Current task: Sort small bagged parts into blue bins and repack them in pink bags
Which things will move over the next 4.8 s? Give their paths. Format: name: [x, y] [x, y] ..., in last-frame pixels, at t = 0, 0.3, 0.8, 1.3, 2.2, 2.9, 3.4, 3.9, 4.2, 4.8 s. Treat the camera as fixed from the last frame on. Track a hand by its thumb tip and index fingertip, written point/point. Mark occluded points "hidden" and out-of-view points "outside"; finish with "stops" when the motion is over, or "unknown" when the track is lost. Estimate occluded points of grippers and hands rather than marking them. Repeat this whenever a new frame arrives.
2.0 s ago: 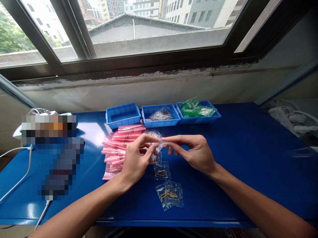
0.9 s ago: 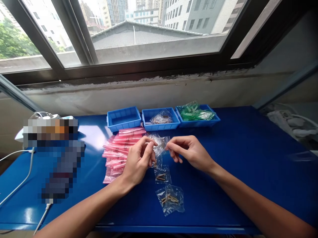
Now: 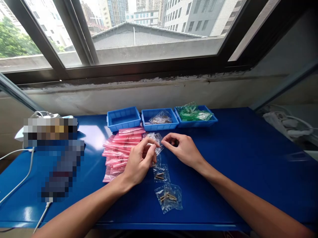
small clear bag of brass pins: [157, 141] [161, 136] [159, 145] [160, 146] [161, 146] [162, 146] [166, 116] hidden hidden hidden
left hand: [158, 144]/[159, 149] [158, 144]/[156, 144] [160, 144]/[156, 150] [159, 147]/[157, 150] [161, 146]/[156, 152] [158, 146]/[158, 147] [157, 141]/[155, 142] [157, 143]/[156, 143] [157, 144]/[156, 144] [157, 145]/[156, 138]
right hand: [160, 140]/[163, 145] [166, 138]/[167, 141] [163, 145]/[163, 148] [164, 148]/[160, 147] [164, 148]/[163, 153] [166, 148]/[159, 144] [172, 132]/[164, 127] [158, 147]/[156, 138] [160, 146]/[160, 142] [166, 139]/[165, 137]

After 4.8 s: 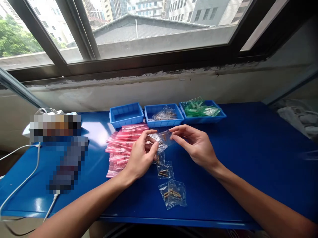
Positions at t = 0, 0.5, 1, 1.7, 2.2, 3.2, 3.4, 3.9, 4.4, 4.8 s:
small clear bag of brass pins: [164, 138] [161, 142] [163, 144] [165, 141] [165, 142] [169, 129] hidden hidden hidden hidden
small clear bag of brass pins: hidden hidden hidden hidden hidden [161, 145] [161, 145] [161, 145] [163, 141] [167, 142]
left hand: [161, 141]/[159, 134] [162, 140]/[158, 145] [164, 142]/[160, 147] [159, 143]/[162, 142] [164, 143]/[160, 150] [160, 139]/[158, 140] [159, 138]/[158, 138] [158, 139]/[158, 139] [158, 140]/[159, 141] [166, 143]/[162, 147]
right hand: [170, 135]/[168, 133] [168, 141]/[167, 142] [166, 142]/[167, 147] [170, 142]/[164, 136] [167, 142]/[168, 148] [171, 131]/[167, 136] [171, 129]/[163, 127] [164, 150]/[158, 140] [167, 142]/[166, 145] [169, 139]/[167, 140]

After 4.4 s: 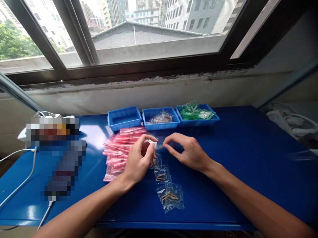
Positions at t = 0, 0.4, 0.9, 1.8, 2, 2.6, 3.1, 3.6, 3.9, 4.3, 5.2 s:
left hand: [156, 143]/[156, 144] [163, 146]/[160, 149] [159, 143]/[157, 147] [158, 145]/[158, 144] [155, 146]/[158, 141] [161, 144]/[158, 150] [160, 144]/[158, 145] [157, 141]/[156, 151] [156, 140]/[157, 148] [153, 139]/[156, 148] [158, 144]/[157, 140]
right hand: [165, 145]/[164, 148] [166, 142]/[165, 143] [164, 146]/[165, 151] [167, 144]/[163, 139] [168, 143]/[163, 136] [165, 145]/[165, 152] [165, 145]/[160, 141] [166, 141]/[166, 149] [169, 133]/[160, 130] [161, 150]/[151, 145] [166, 141]/[163, 136]

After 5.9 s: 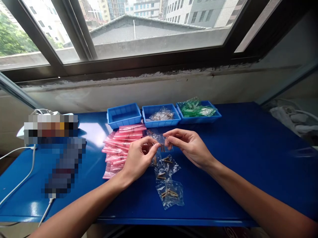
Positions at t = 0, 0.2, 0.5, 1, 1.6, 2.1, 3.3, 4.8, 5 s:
small clear bag of brass pins: [168, 163] [168, 163] [168, 163] [168, 163] [168, 163] [168, 163] [166, 161] [161, 143] [161, 140]
left hand: [162, 143]/[159, 149] [162, 142]/[158, 147] [162, 142]/[157, 148] [156, 143]/[159, 139] [161, 143]/[158, 149] [158, 142]/[157, 141] [154, 138]/[156, 143] [159, 143]/[159, 142] [156, 142]/[159, 139]
right hand: [166, 138]/[163, 138] [164, 141]/[162, 144] [162, 143]/[161, 145] [166, 142]/[161, 138] [164, 140]/[165, 148] [166, 142]/[160, 138] [169, 168]/[167, 157] [165, 144]/[161, 141] [167, 142]/[161, 136]

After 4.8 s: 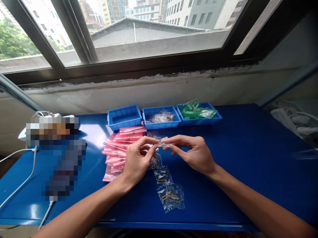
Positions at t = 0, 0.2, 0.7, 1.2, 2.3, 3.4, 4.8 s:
small clear bag of brass pins: [153, 142] [153, 142] [153, 142] [153, 142] [153, 142] [160, 146] [161, 145]
left hand: [159, 145]/[159, 145] [157, 144]/[159, 141] [162, 144]/[158, 150] [160, 144]/[160, 145] [151, 138]/[155, 143] [162, 146]/[158, 151] [161, 144]/[158, 152]
right hand: [165, 146]/[162, 144] [168, 145]/[162, 138] [165, 146]/[166, 152] [166, 144]/[163, 145] [163, 146]/[155, 142] [164, 145]/[161, 143] [167, 146]/[165, 153]

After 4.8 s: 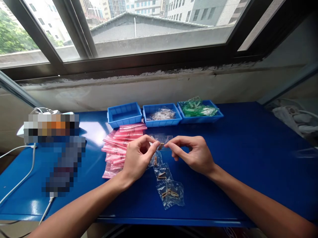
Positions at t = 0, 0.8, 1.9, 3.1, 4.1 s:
small clear bag of brass pins: [156, 159] [156, 159] [156, 159] [162, 142] [164, 142]
left hand: [161, 142]/[158, 150] [162, 144]/[159, 151] [154, 137]/[156, 140] [162, 141]/[158, 147] [158, 144]/[160, 145]
right hand: [167, 143]/[166, 150] [166, 145]/[163, 149] [163, 157]/[154, 151] [164, 144]/[166, 149] [169, 144]/[164, 142]

